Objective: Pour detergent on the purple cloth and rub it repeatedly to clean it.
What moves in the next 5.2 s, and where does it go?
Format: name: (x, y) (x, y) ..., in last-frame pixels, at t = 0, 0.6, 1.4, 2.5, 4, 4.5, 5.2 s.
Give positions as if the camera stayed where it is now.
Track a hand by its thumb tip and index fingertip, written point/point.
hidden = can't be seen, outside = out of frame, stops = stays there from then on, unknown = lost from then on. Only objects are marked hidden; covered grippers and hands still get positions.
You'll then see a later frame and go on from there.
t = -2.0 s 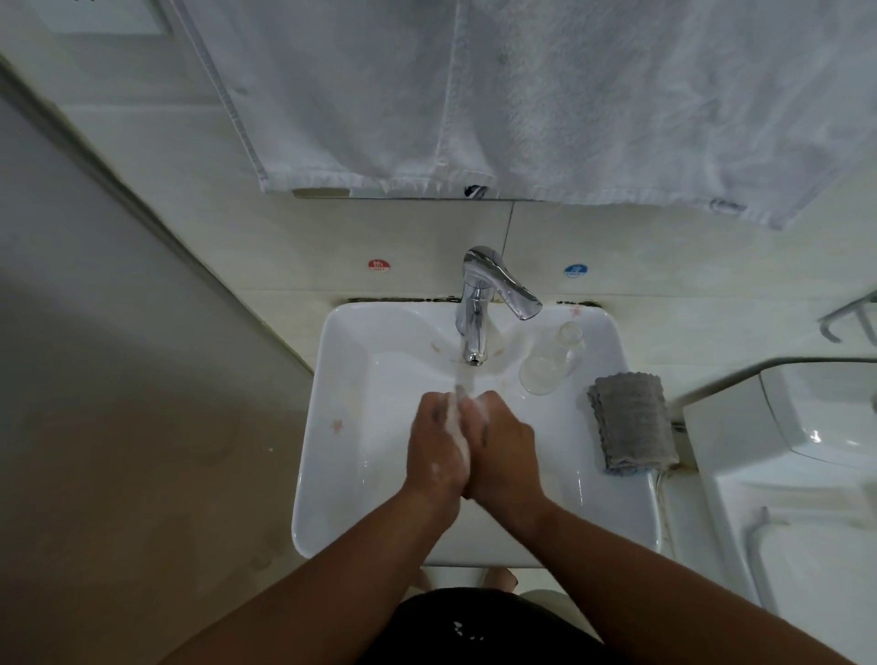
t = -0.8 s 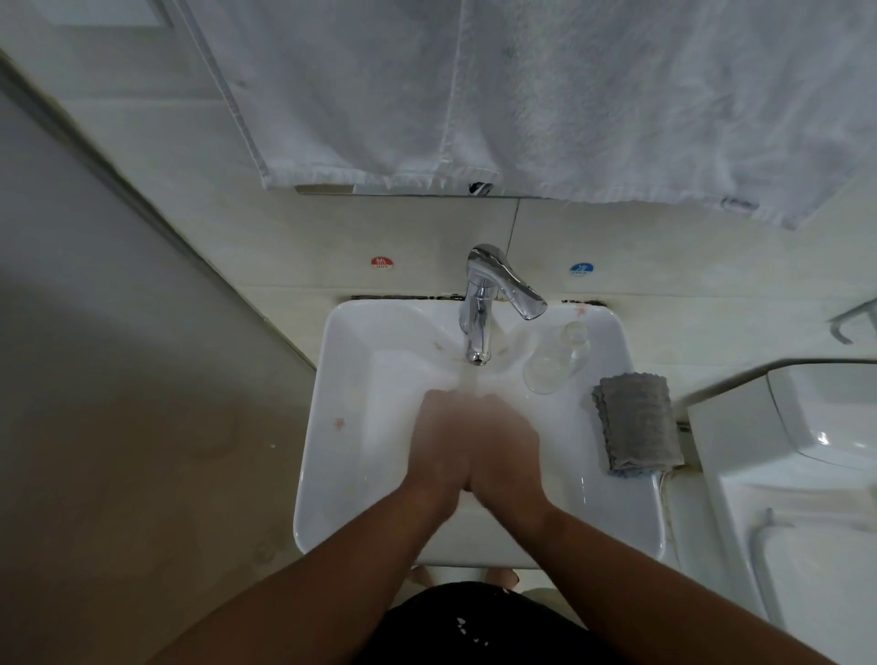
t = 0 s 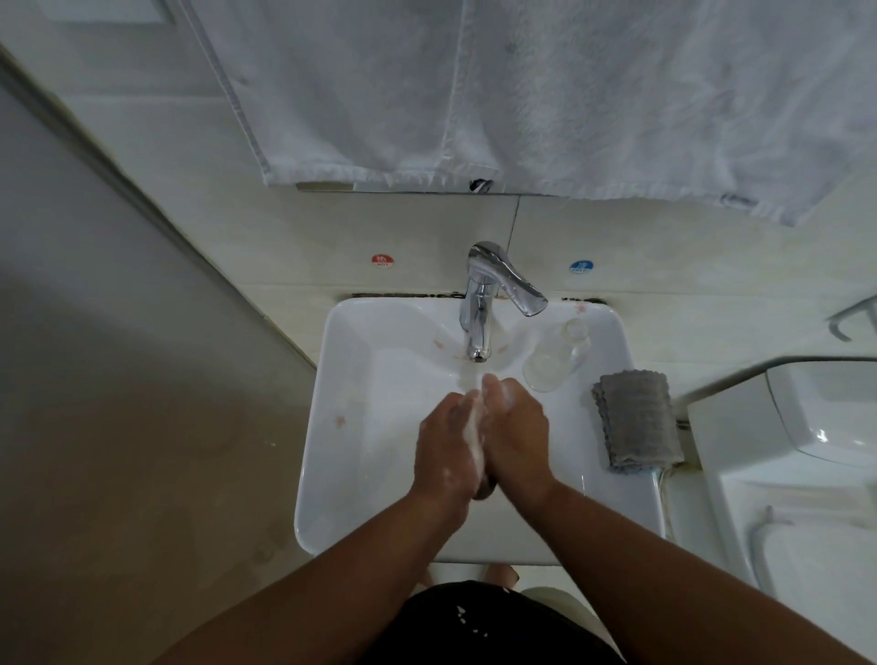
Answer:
purple cloth: (481, 452) (456, 433) (460, 434) (458, 432) hidden hidden (459, 442)
left hand: (479, 395)/(490, 421) (442, 376)/(461, 398) (453, 390)/(465, 406) (468, 383)/(475, 401) (461, 380)/(479, 398) (457, 376)/(470, 393) (459, 392)/(473, 408)
right hand: (486, 373)/(481, 410) (462, 391)/(457, 425) (454, 394)/(461, 424) (466, 390)/(460, 420) (476, 378)/(476, 415) (468, 387)/(461, 409) (457, 397)/(455, 425)

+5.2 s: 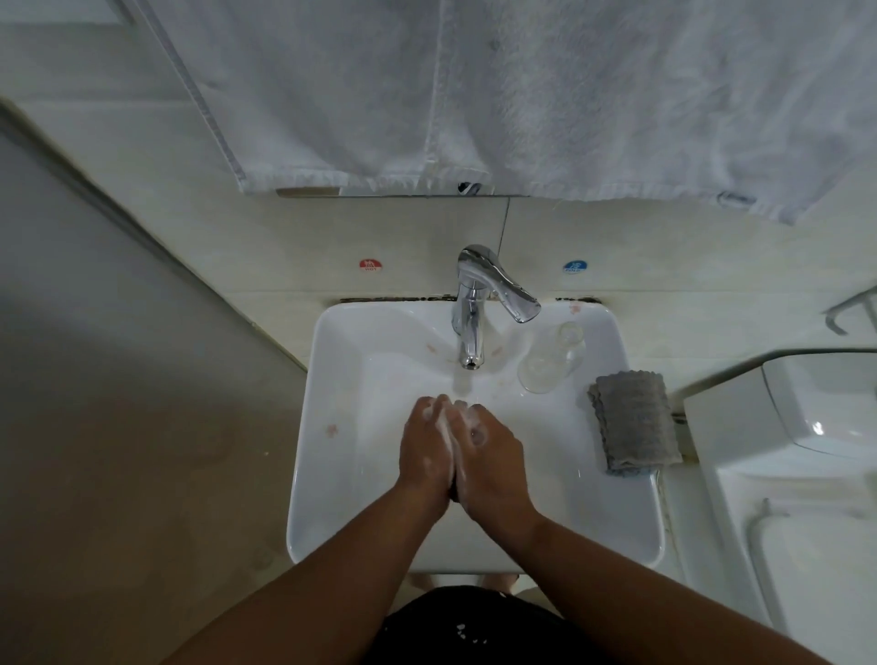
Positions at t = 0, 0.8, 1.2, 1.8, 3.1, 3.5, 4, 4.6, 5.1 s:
purple cloth: (454, 452) (477, 463) (482, 460) (480, 455) (467, 428) (435, 439) (431, 418) (497, 434) (506, 428)
left hand: (452, 400)/(467, 416) (466, 398)/(482, 426) (469, 405)/(485, 430) (446, 410)/(447, 432) (426, 394)/(419, 415) (401, 416)/(392, 431) (408, 402)/(395, 418) (475, 408)/(463, 417) (476, 371)/(476, 389)
right hand: (450, 406)/(449, 435) (475, 386)/(474, 423) (478, 382)/(476, 419) (494, 393)/(506, 424) (476, 382)/(488, 397) (450, 393)/(456, 416) (452, 358)/(450, 381) (505, 409)/(510, 408) (514, 403)/(517, 407)

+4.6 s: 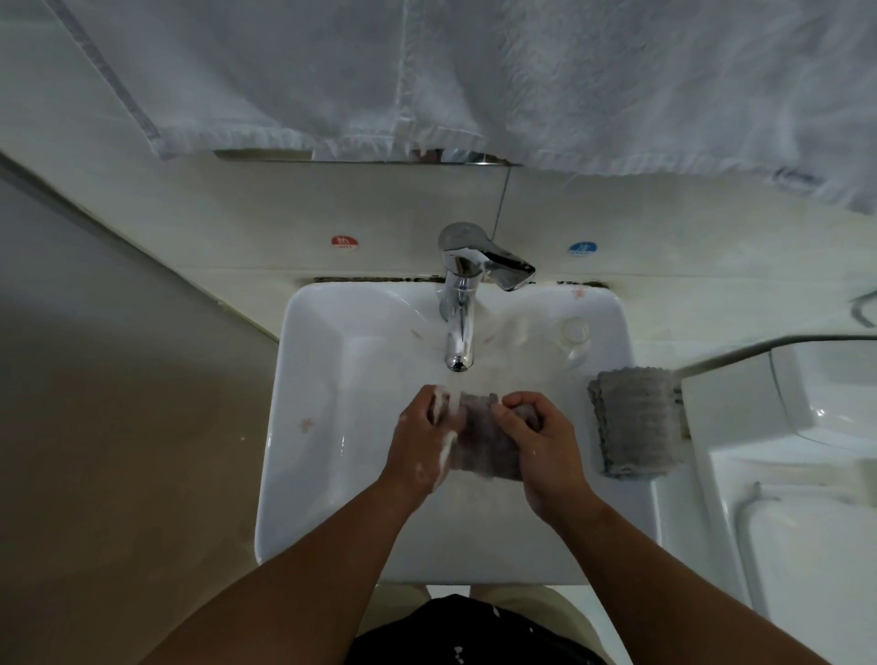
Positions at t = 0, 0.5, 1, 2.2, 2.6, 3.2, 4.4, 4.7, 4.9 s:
purple cloth: (486, 437) (497, 430) (465, 427) (457, 450) (450, 420) (452, 463) (451, 421) (453, 447) (452, 440)
left hand: (463, 406)/(450, 417) (465, 365)/(465, 384) (430, 414)/(429, 394) (445, 410)/(444, 407) (441, 406)/(445, 397) (442, 401)/(453, 422) (443, 401)/(444, 385) (446, 392)/(453, 411) (423, 387)/(449, 425)
right hand: (496, 409)/(501, 408) (506, 403)/(509, 407) (494, 395)/(496, 384) (454, 408)/(450, 404) (451, 406)/(455, 400) (456, 391)/(441, 428) (451, 409)/(447, 388) (454, 391)/(452, 419) (463, 389)/(454, 425)

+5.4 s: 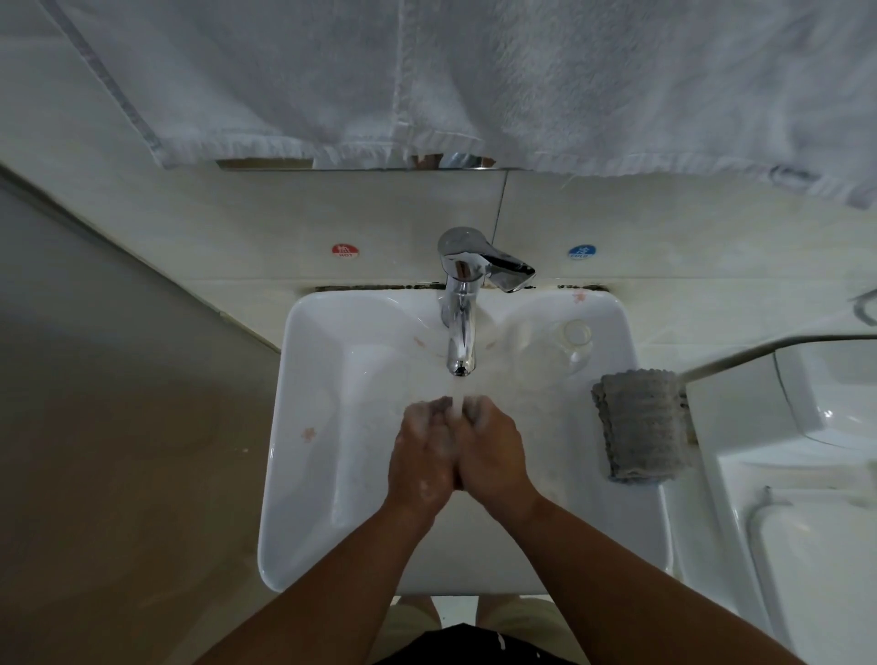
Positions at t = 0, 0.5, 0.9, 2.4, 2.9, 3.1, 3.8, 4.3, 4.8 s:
purple cloth: (456, 436) (456, 438) (456, 445) (458, 456) (451, 411) (455, 441) (451, 427) (459, 440) (446, 428)
left hand: (450, 405)/(451, 405) (441, 405)/(451, 405) (438, 400)/(438, 416) (438, 395)/(456, 410) (445, 399)/(447, 389) (450, 403)/(448, 409) (435, 399)/(441, 387) (446, 393)/(459, 414) (429, 396)/(440, 412)
right hand: (451, 403)/(457, 427) (461, 410)/(459, 408) (454, 408)/(460, 427) (452, 401)/(445, 405) (454, 394)/(454, 384) (446, 403)/(450, 414) (446, 405)/(447, 386) (477, 373)/(456, 421) (449, 402)/(447, 412)

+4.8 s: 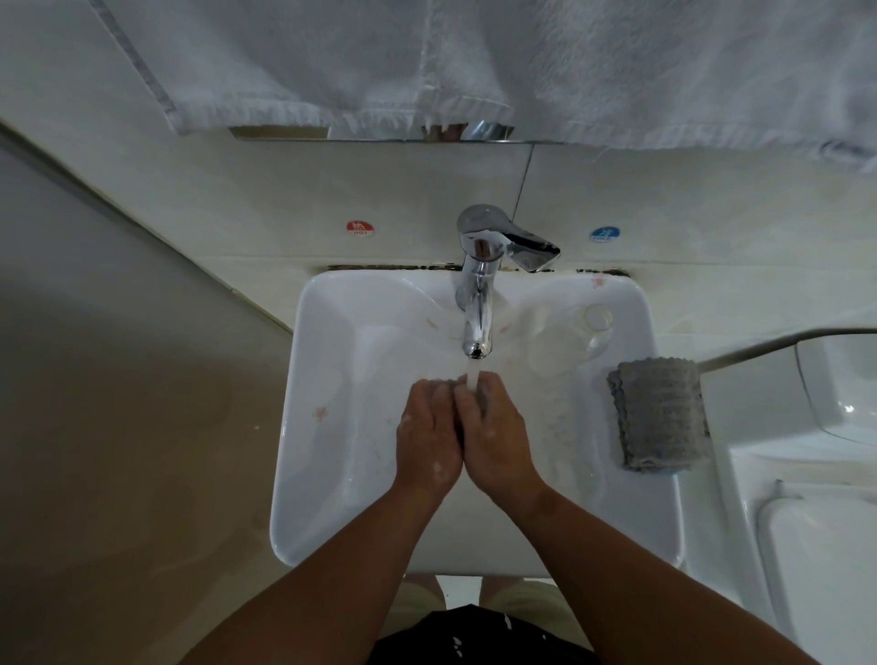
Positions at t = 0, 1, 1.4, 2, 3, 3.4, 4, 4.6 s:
left hand: (442, 378)/(453, 394) (452, 382)/(459, 410) (456, 380)/(464, 366) (459, 370)/(469, 398) (454, 368)/(468, 389) (448, 377)/(461, 390) (454, 381)/(463, 373) (438, 365)/(465, 402)
right hand: (463, 385)/(460, 395) (468, 377)/(471, 400) (463, 376)/(456, 376) (458, 377)/(463, 405) (473, 366)/(463, 391) (469, 373)/(473, 395) (464, 383)/(460, 383) (470, 363)/(462, 404)

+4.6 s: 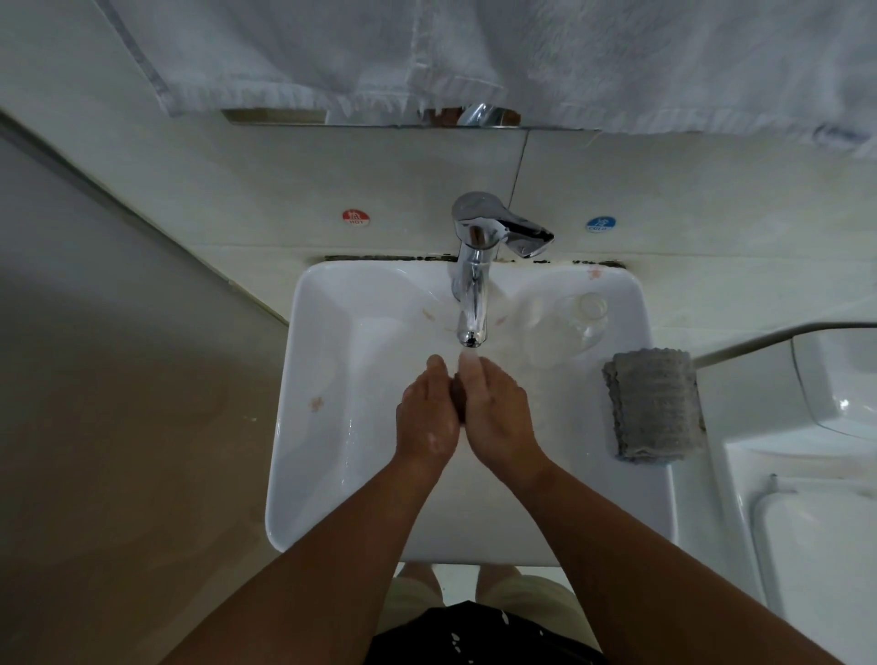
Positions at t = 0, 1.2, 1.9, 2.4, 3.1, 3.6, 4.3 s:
left hand: (434, 355)/(460, 392) (441, 363)/(455, 389) (442, 363)/(453, 379) (458, 360)/(456, 359) (466, 376)/(457, 381) (445, 359)/(452, 377) (441, 352)/(454, 368)
right hand: (465, 353)/(456, 394) (457, 364)/(462, 383) (458, 364)/(460, 382) (464, 355)/(457, 373) (471, 345)/(465, 383) (461, 356)/(459, 375) (461, 352)/(459, 376)

